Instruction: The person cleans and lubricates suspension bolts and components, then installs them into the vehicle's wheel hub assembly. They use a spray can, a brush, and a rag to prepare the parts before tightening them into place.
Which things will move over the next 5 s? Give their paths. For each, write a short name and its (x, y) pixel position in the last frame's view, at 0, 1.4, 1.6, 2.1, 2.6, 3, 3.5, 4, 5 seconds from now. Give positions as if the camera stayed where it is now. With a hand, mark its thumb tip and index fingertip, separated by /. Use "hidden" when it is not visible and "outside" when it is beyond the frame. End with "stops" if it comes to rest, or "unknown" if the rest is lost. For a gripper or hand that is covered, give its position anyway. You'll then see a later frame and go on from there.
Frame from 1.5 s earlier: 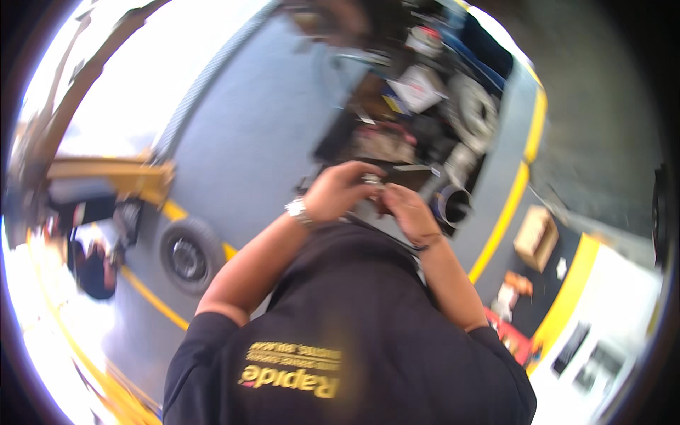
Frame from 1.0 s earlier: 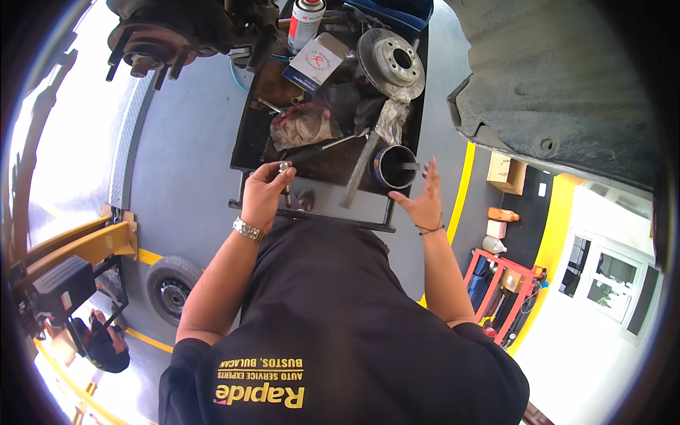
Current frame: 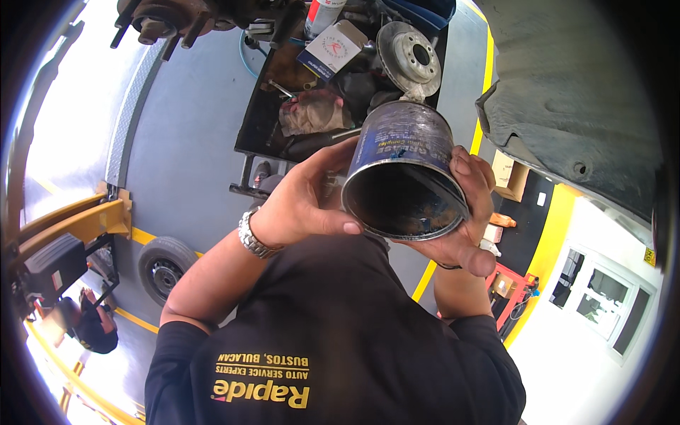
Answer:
blue grease can: (404, 175) (399, 184) (381, 191) (337, 162) (356, 173) (369, 175) (409, 158) (404, 165) (404, 165)
metal caliper guide pin bolt: hidden hidden hidden hidden hidden hidden hidden (360, 158) (387, 179)
left hand: (362, 234)/(362, 140) (327, 204)/(373, 203) (350, 222)/(356, 193) (348, 206)/(347, 176) (360, 193)/(330, 168) (379, 201)/(344, 175) (414, 182)/(386, 174) (362, 164)/(360, 150) (366, 217)/(350, 187)
right hand: (379, 215)/(482, 239) (401, 260)/(531, 155) (391, 244)/(513, 129) (344, 206)/(450, 145) (397, 204)/(401, 181) (398, 210)/(403, 198) (418, 194)/(429, 156) (404, 195)/(421, 162) (385, 205)/(415, 150)

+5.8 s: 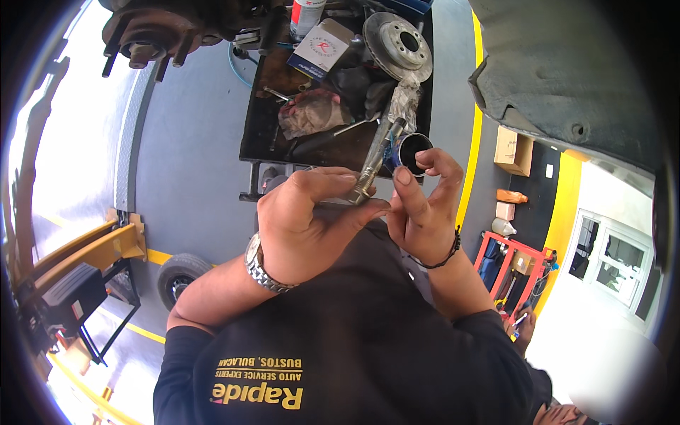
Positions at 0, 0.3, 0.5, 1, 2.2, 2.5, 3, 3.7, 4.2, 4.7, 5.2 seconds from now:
metal caliper guide pin bolt: (373, 166) (369, 181) (368, 179) (342, 158) (258, 171) (240, 177) (241, 175) (263, 214) (235, 194) (233, 176) (239, 212)
left hand: (378, 214)/(341, 184) (363, 224)/(334, 197) (366, 221)/(340, 199) (314, 193)/(326, 187) (231, 199)/(219, 188) (219, 203)/(204, 181) (195, 165)/(199, 174) (231, 226)/(234, 234) (225, 211)/(211, 198) (186, 174)/(195, 186) (212, 229)/(203, 220)
right hand: (399, 191)/(378, 166) (417, 168)/(385, 148) (403, 174)/(378, 148) (393, 173)/(380, 120) (279, 216)/(250, 166) (282, 213)/(249, 171) (283, 210)/(253, 164) (303, 231)/(283, 202) (308, 219)/(271, 171) (258, 202)/(223, 172) (295, 223)/(278, 198)

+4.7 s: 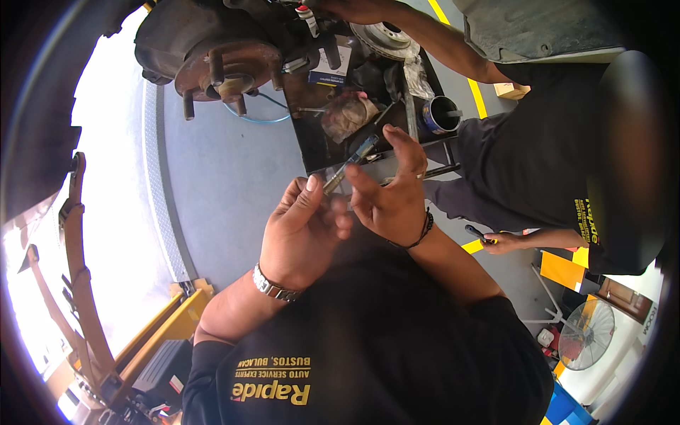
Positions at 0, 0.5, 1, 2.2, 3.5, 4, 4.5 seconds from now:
metal caliper guide pin bolt: (348, 165) (359, 193) (341, 195) (346, 168) (351, 180) (346, 165) (356, 168)
left hand: (306, 178)/(315, 186) (335, 220)/(336, 208) (322, 209)/(326, 212) (338, 199)/(320, 184) (309, 194)/(310, 181) (300, 172)/(315, 181) (313, 168)/(333, 187)
right hand: (362, 185)/(342, 162) (400, 187)/(382, 172) (417, 172)/(362, 158) (407, 189)/(361, 140) (425, 193)/(377, 153) (359, 195)/(331, 175) (381, 167)/(363, 153)

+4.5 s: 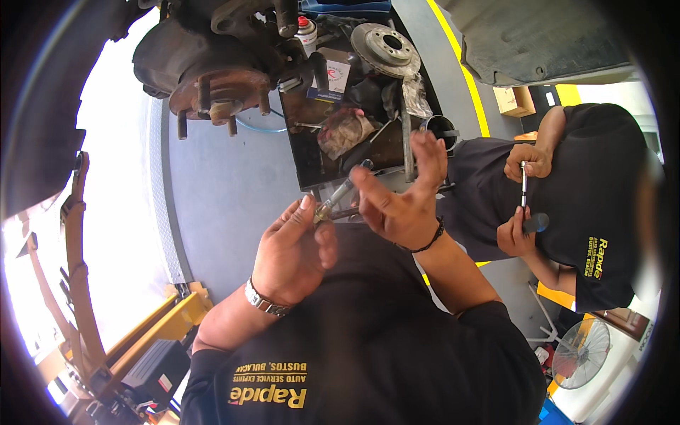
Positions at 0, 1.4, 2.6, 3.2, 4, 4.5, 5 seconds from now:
metal caliper guide pin bolt: (341, 191) (339, 185) (345, 205) (326, 209) (303, 180) (302, 185) (267, 210)
left hand: (299, 190)/(317, 210) (314, 205)/(316, 193) (322, 222)/(309, 210) (303, 216)/(307, 214) (294, 189)/(290, 176) (304, 188)/(293, 172) (274, 211)/(256, 199)
right hand: (368, 190)/(347, 177) (372, 195)/(353, 168) (374, 205)/(372, 187) (359, 215)/(354, 202) (340, 198)/(345, 163) (343, 175)/(352, 139) (361, 111)/(367, 104)

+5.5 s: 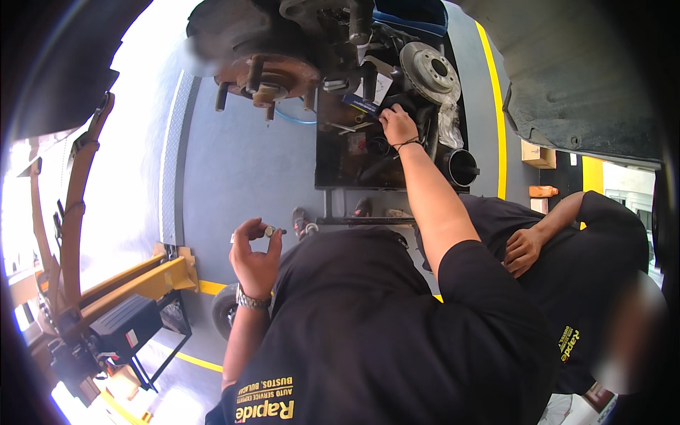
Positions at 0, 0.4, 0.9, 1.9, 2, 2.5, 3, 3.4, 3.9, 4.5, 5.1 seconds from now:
metal caliper guide pin bolt: (272, 231) (284, 224) (287, 204) hidden hidden (380, 20) (369, 24) (369, 25) (369, 26) hidden hidden
left hand: (276, 232)/(256, 220) (257, 215)/(247, 202) (288, 206)/(263, 186) (285, 194)/(271, 177) (276, 200)/(266, 187) (255, 220)/(249, 212) (260, 218)/(256, 211) (268, 224)/(264, 219) (275, 233)/(274, 230) (280, 224)/(279, 220) (271, 220)/(268, 216)
right hand: (380, 119)/(382, 115) (379, 119)/(382, 117) (350, 162)/(356, 139) (425, 48)/(433, 51) (410, 25)/(416, 28) (374, 21)/(379, 22) (357, 23)/(360, 27) (359, 25)/(365, 32) (360, 32)/(363, 35) (365, 33)/(364, 35) (364, 118)/(366, 29)

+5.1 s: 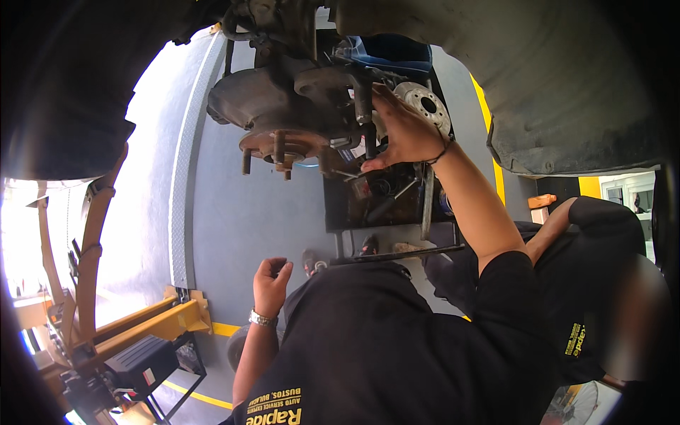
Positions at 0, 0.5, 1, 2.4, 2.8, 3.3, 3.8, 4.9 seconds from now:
wheel hub and steering knuckle assembly: (285, 139) (285, 139) (285, 139) (285, 139) (285, 139) (285, 135) (289, 133) (294, 124)
left hand: (288, 264)/(284, 260) (301, 275)/(296, 270) unknown
right hand: (367, 168)/(363, 86) (356, 157)/(354, 86) (358, 161)/(358, 82) (357, 161)/(360, 92) (398, 119)/(378, 86) (354, 132)/(383, 76) (377, 114)/(373, 87) (366, 87)/(369, 93)

